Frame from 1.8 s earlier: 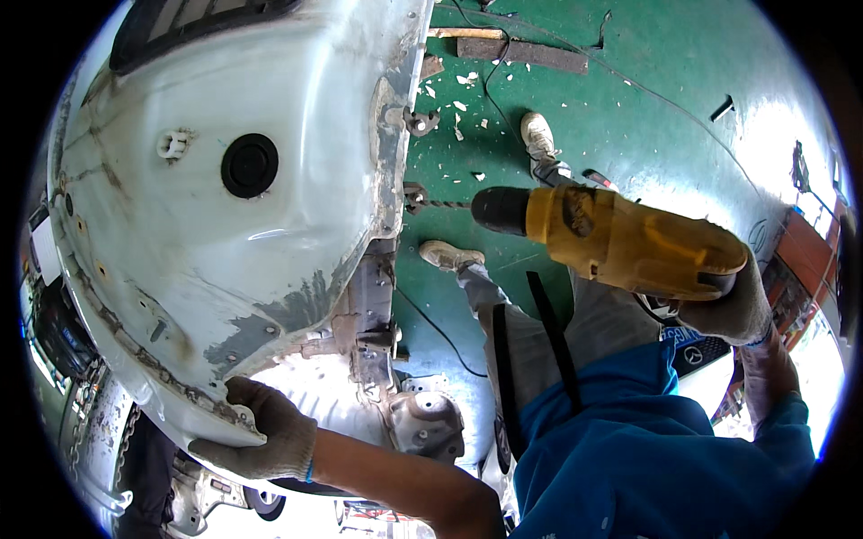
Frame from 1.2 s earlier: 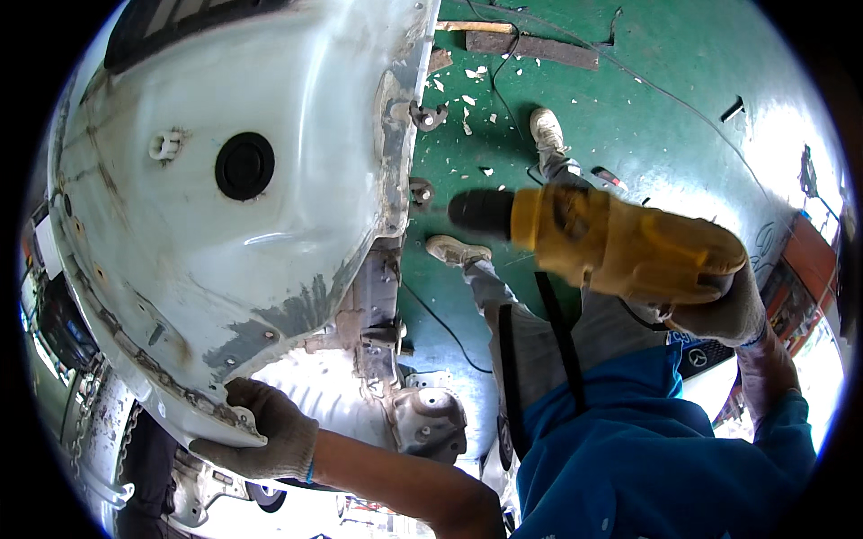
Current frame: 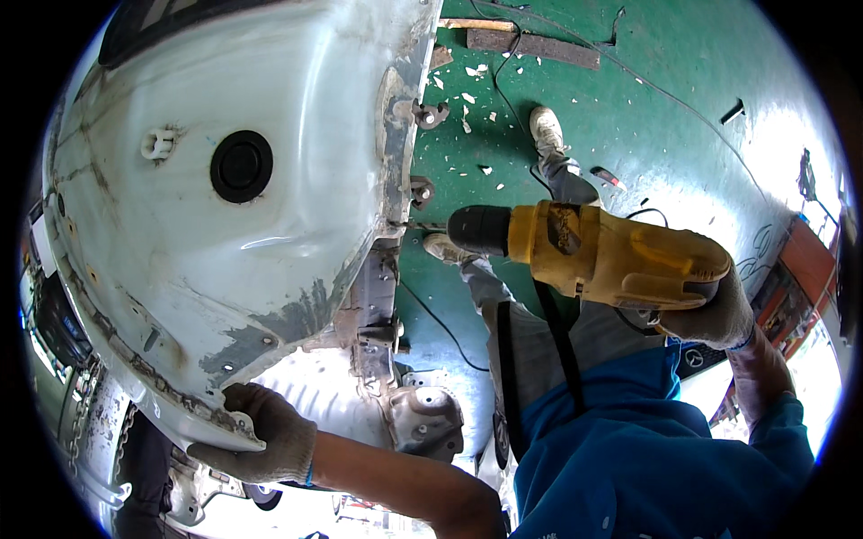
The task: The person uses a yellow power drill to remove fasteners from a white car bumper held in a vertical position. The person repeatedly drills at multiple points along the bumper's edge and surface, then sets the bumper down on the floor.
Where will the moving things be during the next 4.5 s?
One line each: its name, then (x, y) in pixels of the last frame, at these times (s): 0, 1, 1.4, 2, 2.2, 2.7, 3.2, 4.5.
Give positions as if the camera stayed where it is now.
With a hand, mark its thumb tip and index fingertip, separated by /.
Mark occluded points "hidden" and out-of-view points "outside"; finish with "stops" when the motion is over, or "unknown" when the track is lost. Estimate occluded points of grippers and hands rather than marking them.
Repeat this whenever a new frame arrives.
yellow power drill: (600, 253) (613, 212) (614, 211) (614, 223) (616, 206) (623, 214) (628, 212) (617, 218)
right hand: (668, 322)/(649, 241) (683, 285)/(676, 212) (680, 282)/(674, 203) (679, 285)/(676, 207) (680, 282)/(675, 207) (688, 283)/(689, 207) (691, 282)/(690, 211) (682, 283)/(684, 219)

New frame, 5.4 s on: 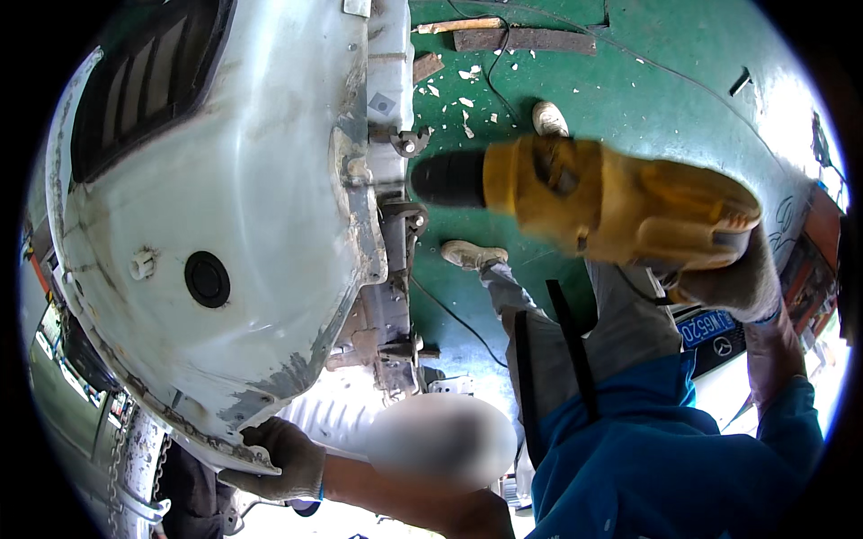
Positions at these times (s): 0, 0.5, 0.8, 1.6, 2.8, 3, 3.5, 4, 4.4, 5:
yellow power drill: (600, 202) (582, 268) (590, 248) (596, 240) (666, 187) (664, 197) (607, 295) (517, 378) (472, 412) (422, 421)
white car body panel: (236, 296) (238, 308) (238, 306) (240, 302) (251, 281) (256, 292) (240, 314) (208, 351) (208, 346) (195, 368)
left hand: (224, 474)/(214, 446) (220, 470)/(215, 442) (221, 483)/(209, 453) (224, 471)/(216, 439) (222, 461)/(217, 434) (231, 469)/(227, 443) (246, 443)/(231, 449) (245, 428)/(230, 432) (269, 402)/(228, 440) (217, 467)/(233, 414)
right hand: (675, 281)/(668, 202) (661, 313)/(651, 256) (665, 302)/(657, 233) (671, 301)/(658, 224) (762, 317)/(803, 211) (763, 321)/(807, 216) (699, 410)/(731, 339) (637, 473)/(672, 424) (598, 487)/(636, 468) (607, 536)/(652, 488)

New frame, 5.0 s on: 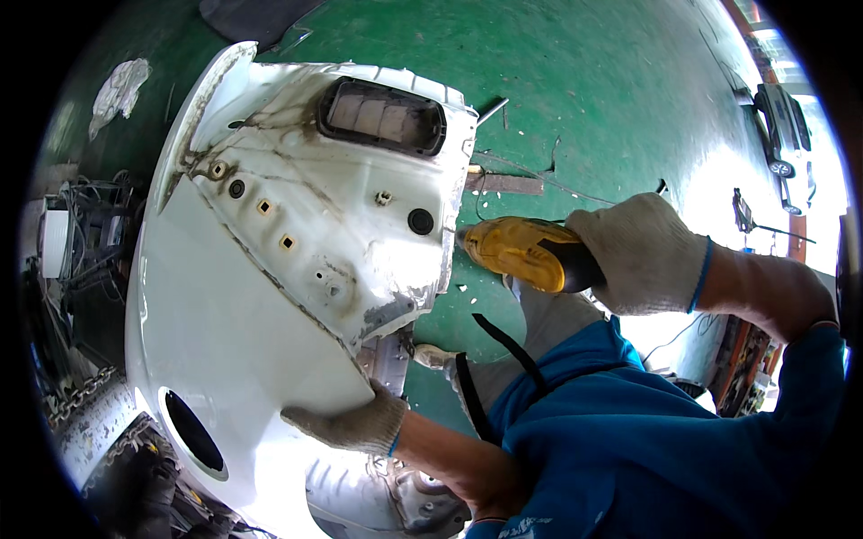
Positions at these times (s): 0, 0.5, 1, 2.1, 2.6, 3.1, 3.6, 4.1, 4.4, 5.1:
yellow power drill: (530, 252) (526, 235) (535, 257) (538, 227) (521, 270) (527, 224) (550, 253) (599, 258) (597, 246) (577, 220)
white car body panel: (299, 310) (296, 319) (301, 308) (301, 313) (301, 315) (300, 327) (297, 340) (313, 322) stops
left hand: (298, 393)/(282, 387) (344, 359)/(282, 399) (302, 380)/(284, 378) (302, 385)/(279, 380) (332, 358)/(279, 385) (305, 383)/(281, 376) (276, 397)/(259, 368) (271, 413)/(258, 400) (268, 419)/(264, 398) (275, 420)/(269, 412)
right hand: (598, 276)/(592, 242) (603, 258)/(584, 226) (601, 274)/(598, 239) (606, 258)/(590, 229) (585, 287)/(583, 253) (601, 249)/(586, 221) (605, 288)/(596, 259) (633, 293)/(625, 277) (639, 273)/(627, 252) (637, 249)/(618, 216)

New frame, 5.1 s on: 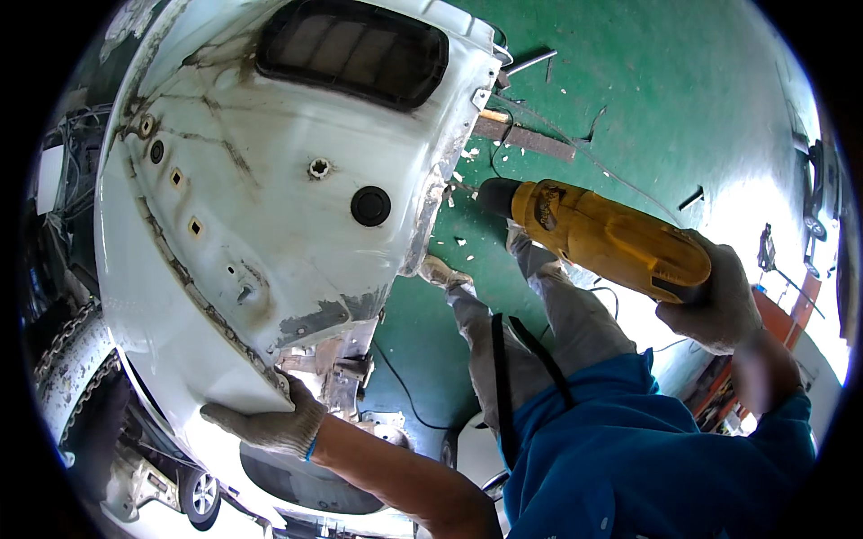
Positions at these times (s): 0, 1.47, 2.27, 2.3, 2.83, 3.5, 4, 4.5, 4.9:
yellow power drill: (603, 237) (564, 234) (558, 230) (559, 232) (580, 235) (629, 279) (614, 212) (606, 202) (601, 206)
white car body panel: (263, 290) (240, 288) (233, 287) (233, 286) (233, 286) (233, 294) (251, 286) stops
left hand: (203, 406)/(207, 384) (218, 400)/(215, 381) (217, 397)/(215, 372) (217, 396)/(215, 372) (213, 394)/(210, 368) (215, 395)/(213, 365) (209, 400)/(206, 379) (209, 402)/(205, 380) (216, 403)/(210, 387)
right hand: (666, 307)/(658, 252) (666, 280)/(654, 222) (645, 289)/(644, 238) (644, 290)/(644, 239) (632, 318)/(626, 270) (700, 363)/(697, 299) (678, 288)/(668, 232) (675, 272)/(664, 214) (670, 271)/(664, 214)

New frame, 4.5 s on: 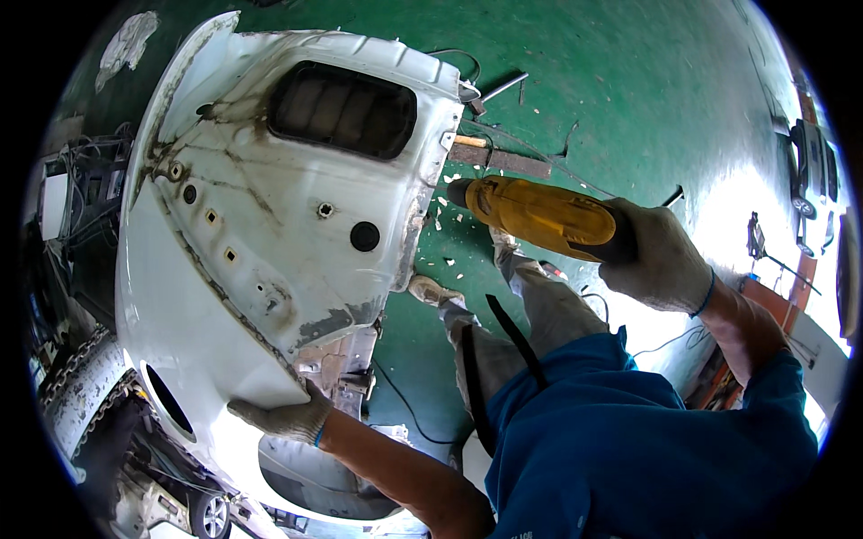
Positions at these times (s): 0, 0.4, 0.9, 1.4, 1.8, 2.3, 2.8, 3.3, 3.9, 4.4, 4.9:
yellow power drill: (546, 217) (540, 221) (525, 209) (521, 222) (524, 218) (540, 210) (501, 222) (571, 225) (597, 241) (595, 235) (583, 212)
white car body panel: (267, 303) (267, 304) (269, 302) (272, 300) (268, 303) (267, 301) (270, 296) (254, 301) (250, 307) (257, 322) (275, 394)
left hand: (232, 405)/(226, 390) (238, 407)/(230, 397) (241, 401)/(233, 389) (235, 403)/(236, 382) (233, 405)/(234, 384) (234, 402)/(234, 381) (237, 402)/(234, 380) (229, 398)/(223, 370) (221, 388)/(224, 345) (229, 369)/(240, 330) (370, 323)/(363, 310)
right hand: (611, 267)/(598, 220) (603, 265)/(594, 220) (604, 240)/(593, 200) (586, 254)/(590, 212) (587, 261)/(584, 219) (589, 280)/(580, 254) (564, 278)/(566, 246) (618, 258)/(612, 233) (632, 254)/(628, 240) (624, 250)/(624, 231) (609, 229)/(620, 224)

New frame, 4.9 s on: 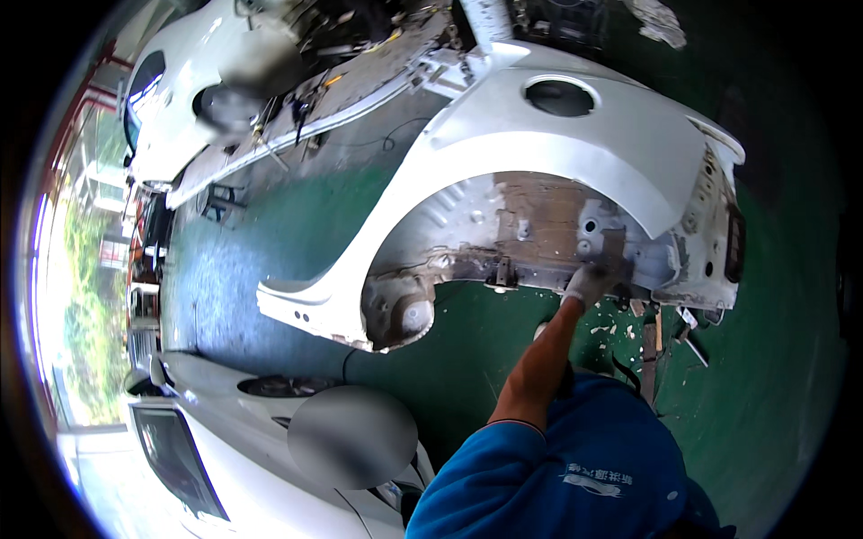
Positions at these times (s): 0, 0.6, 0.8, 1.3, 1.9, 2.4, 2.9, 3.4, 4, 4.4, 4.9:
yellow power drill: (677, 414) (681, 402) (681, 395) (682, 426) (672, 414) (643, 416) (646, 423) (634, 417) (625, 429) (618, 438) (621, 451)
white car body panel: (546, 202) (546, 202) (546, 202) (546, 202) (546, 202) (506, 193) (510, 188) (521, 192) (521, 193) (529, 189) (544, 173)
left hand: (613, 281)/(611, 275) (511, 373)/(505, 380) (542, 356)/(537, 360) (518, 418)/(516, 425) (434, 304)/(410, 289) (394, 262)/(362, 241) (413, 231)/(391, 201) (415, 225)/(391, 195) (415, 228)/(386, 198) (410, 232)/(383, 204) (484, 333)/(485, 326)
right hand: (657, 448)/(662, 453) (667, 425)/(675, 432) (672, 413)/(680, 420) (672, 421)/(680, 426) (666, 425)/(672, 424) (641, 429)/(649, 433) (638, 435)/(647, 437) (633, 440)/(641, 438) (623, 444)/(628, 449) (611, 458)/(621, 459) (611, 470)/(617, 469)

